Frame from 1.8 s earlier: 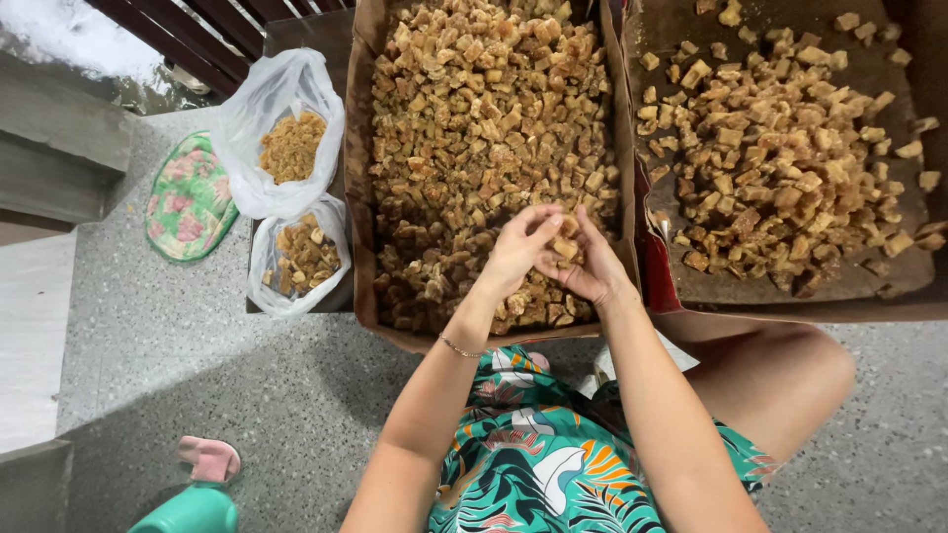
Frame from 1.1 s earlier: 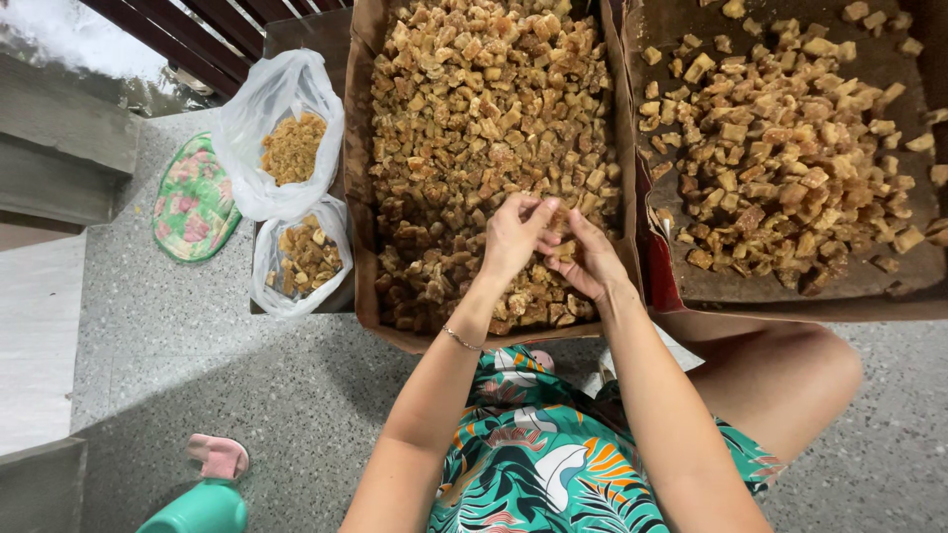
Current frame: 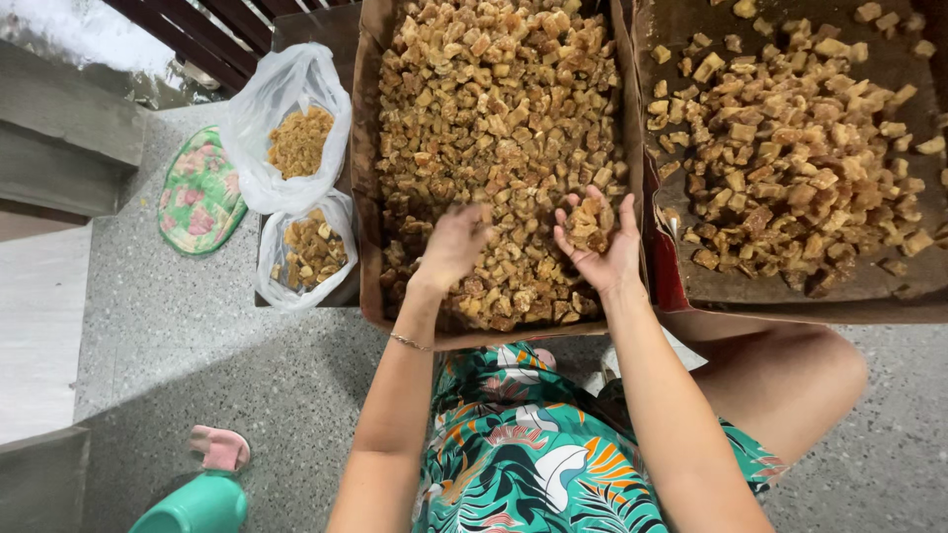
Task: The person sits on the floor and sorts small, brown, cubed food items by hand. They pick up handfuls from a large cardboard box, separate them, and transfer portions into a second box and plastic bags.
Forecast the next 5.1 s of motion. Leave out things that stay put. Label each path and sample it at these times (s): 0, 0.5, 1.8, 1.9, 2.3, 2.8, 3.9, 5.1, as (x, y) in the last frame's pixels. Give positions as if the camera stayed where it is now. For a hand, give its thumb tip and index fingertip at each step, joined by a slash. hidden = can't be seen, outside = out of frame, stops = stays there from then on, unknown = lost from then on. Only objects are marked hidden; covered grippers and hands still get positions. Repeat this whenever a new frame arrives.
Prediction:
pale food cube: hidden (510, 233) (529, 189) (509, 193) hidden hidden hidden hidden
left hand: (493, 230)/(496, 207) (503, 234)/(510, 236) (527, 203)/(523, 187) (509, 208)/(501, 193) (362, 244)/(355, 236) (285, 211)/(268, 210) (501, 251)/(505, 249) (507, 261)/(507, 236)
right hand: (628, 194)/(592, 189) (615, 197)/(589, 194) (621, 194)/(580, 184) (621, 194)/(578, 184) (635, 197)/(585, 186) (627, 197)/(576, 185) (616, 207)/(579, 184) (612, 208)/(594, 190)

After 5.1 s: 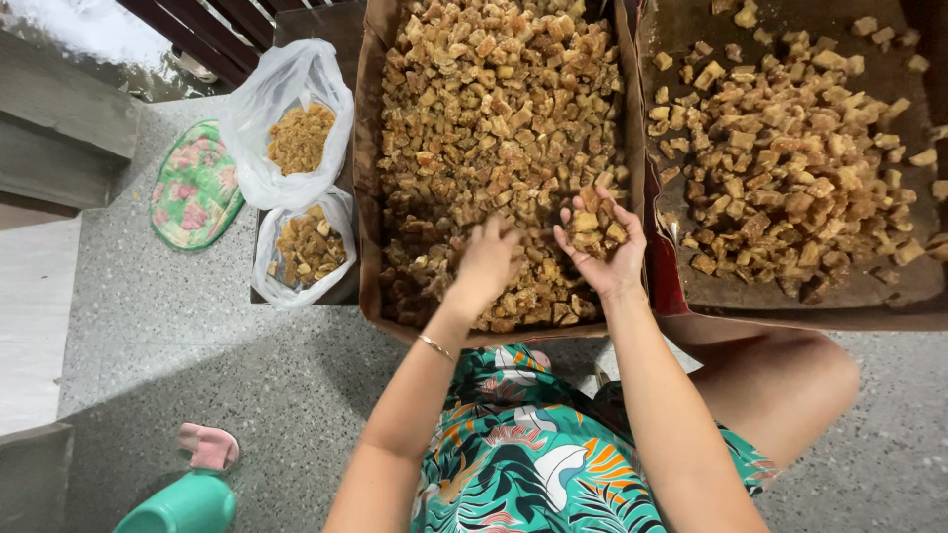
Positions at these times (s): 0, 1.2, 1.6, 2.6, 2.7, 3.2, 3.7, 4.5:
left hand: (513, 259)/(514, 234) (580, 225)/(613, 200) (558, 202)/(566, 172) (533, 282)/(511, 231) (529, 302)/(499, 242) (515, 306)/(488, 265) (515, 303)/(497, 258) (574, 215)/(590, 187)
right hand: (618, 207)/(601, 190) (637, 202)/(594, 186) (636, 203)/(595, 186) outside/(901, 84) (839, 96)/(807, 104) (607, 210)/(597, 202) (604, 213)/(596, 206) (622, 205)/(571, 199)

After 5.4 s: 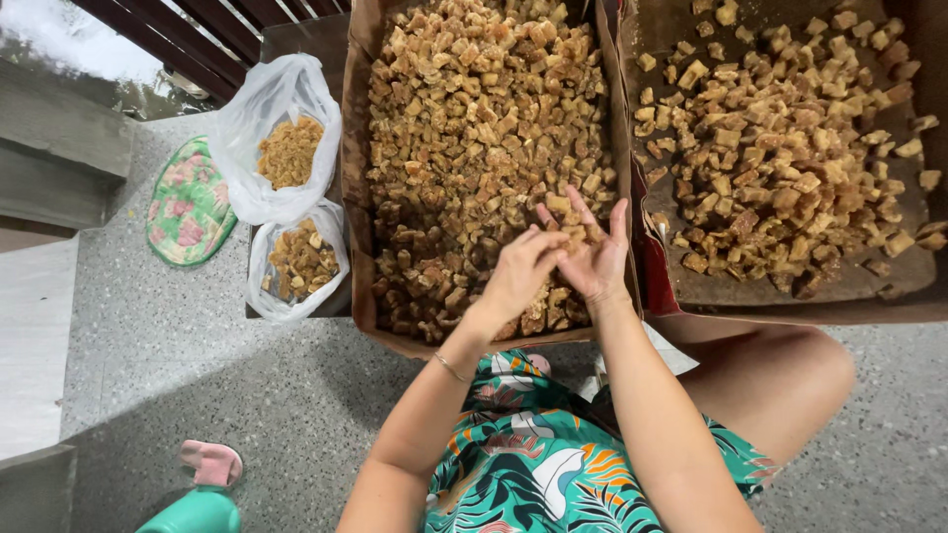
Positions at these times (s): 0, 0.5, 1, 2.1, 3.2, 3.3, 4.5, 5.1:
handful of brown food cubes: (572, 227) (567, 237) (559, 242) (579, 233) (576, 237) (574, 229) (569, 230) (580, 226)
left hand: (557, 254)/(567, 236) (545, 231)/(555, 219) (549, 228)/(544, 208) (504, 225)/(503, 201) (558, 235)/(566, 203) (546, 220)/(547, 191) (531, 209)/(538, 178) (506, 288)/(502, 264)
right hand: (629, 201)/(567, 187) (592, 204)/(569, 210) (569, 213)/(552, 213) (624, 203)/(588, 199) (609, 201)/(570, 190) (607, 203)/(576, 191) (609, 203)/(566, 191) (620, 200)/(583, 195)

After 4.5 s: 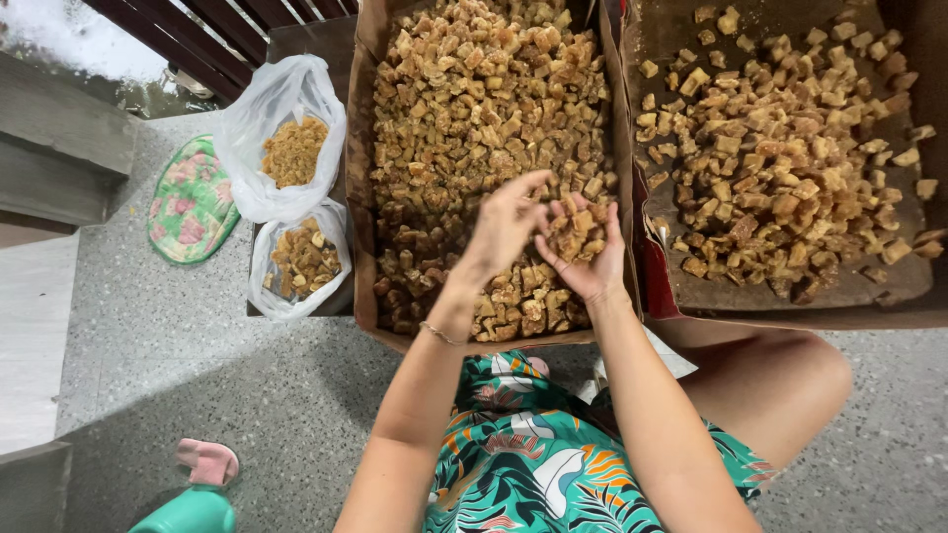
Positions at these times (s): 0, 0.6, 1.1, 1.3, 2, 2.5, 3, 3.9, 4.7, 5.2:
left hand: (539, 209)/(547, 179) (511, 288)/(509, 264) (535, 234)/(543, 229) (575, 220)/(589, 205) (555, 205)/(573, 181) (573, 197)/(582, 170) (498, 214)/(495, 193) (489, 273)/(471, 244) (558, 201)/(563, 190) (527, 187)/(541, 180)
right hand: (617, 205)/(574, 193) (628, 202)/(591, 196) (616, 205)/(575, 189) (614, 207)/(576, 197) (616, 206)/(571, 194) (618, 207)/(577, 192) (622, 203)/(587, 193) (755, 100)/(732, 104) (606, 202)/(562, 197) (614, 203)/(565, 185)

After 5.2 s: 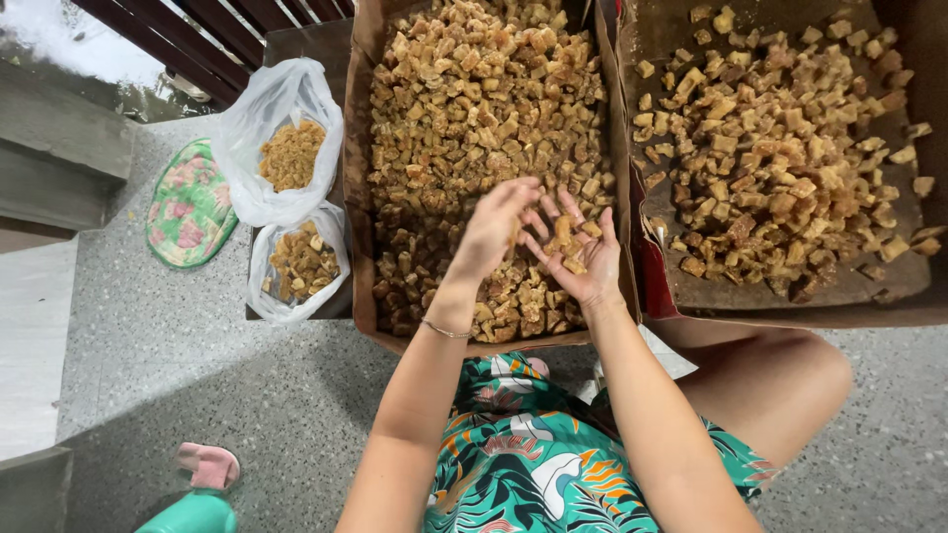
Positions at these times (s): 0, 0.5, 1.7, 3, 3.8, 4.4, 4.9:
left hand: (524, 191)/(537, 184) (509, 203)/(524, 190) (527, 194)/(533, 170) (551, 231)/(559, 220) (521, 211)/(537, 206) (551, 224)/(553, 211) (543, 214)/(546, 224)
right hand: (610, 207)/(562, 189) (611, 209)/(568, 194) (611, 207)/(566, 192) (603, 212)/(568, 192) (604, 209)/(570, 193) (577, 214)/(557, 214) (575, 217)/(558, 213)

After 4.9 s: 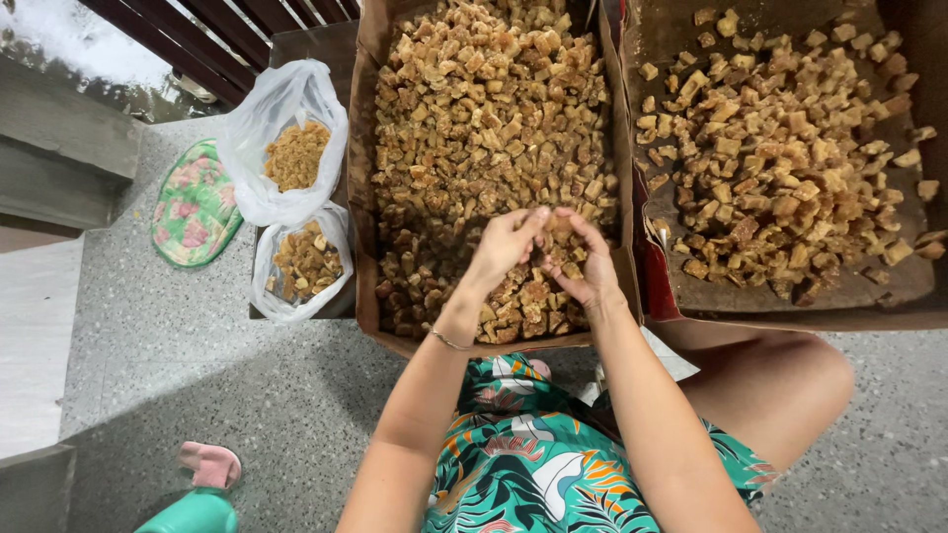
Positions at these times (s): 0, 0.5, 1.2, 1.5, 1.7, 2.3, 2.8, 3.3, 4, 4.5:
handful of brown food cubes: (561, 246) (572, 240) (571, 237) (571, 245) (570, 236) (749, 174) hidden hidden hidden hidden
left hand: (542, 215)/(545, 224) (558, 218)/(560, 202) (527, 202)/(543, 183) (570, 202)/(582, 179) (546, 202)/(556, 177) (528, 278)/(509, 230) (530, 269)/(507, 228) (583, 234)/(575, 175) (529, 280)/(517, 232) (565, 225)/(568, 210)
right hand: (574, 217)/(558, 213) (593, 211)/(569, 206) (618, 207)/(562, 197) (601, 209)/(557, 203) (602, 207)/(561, 203) (805, 151)/(758, 144) (854, 121)/(836, 120) (618, 223)/(603, 243) (615, 221)/(598, 227) (602, 213)/(561, 205)

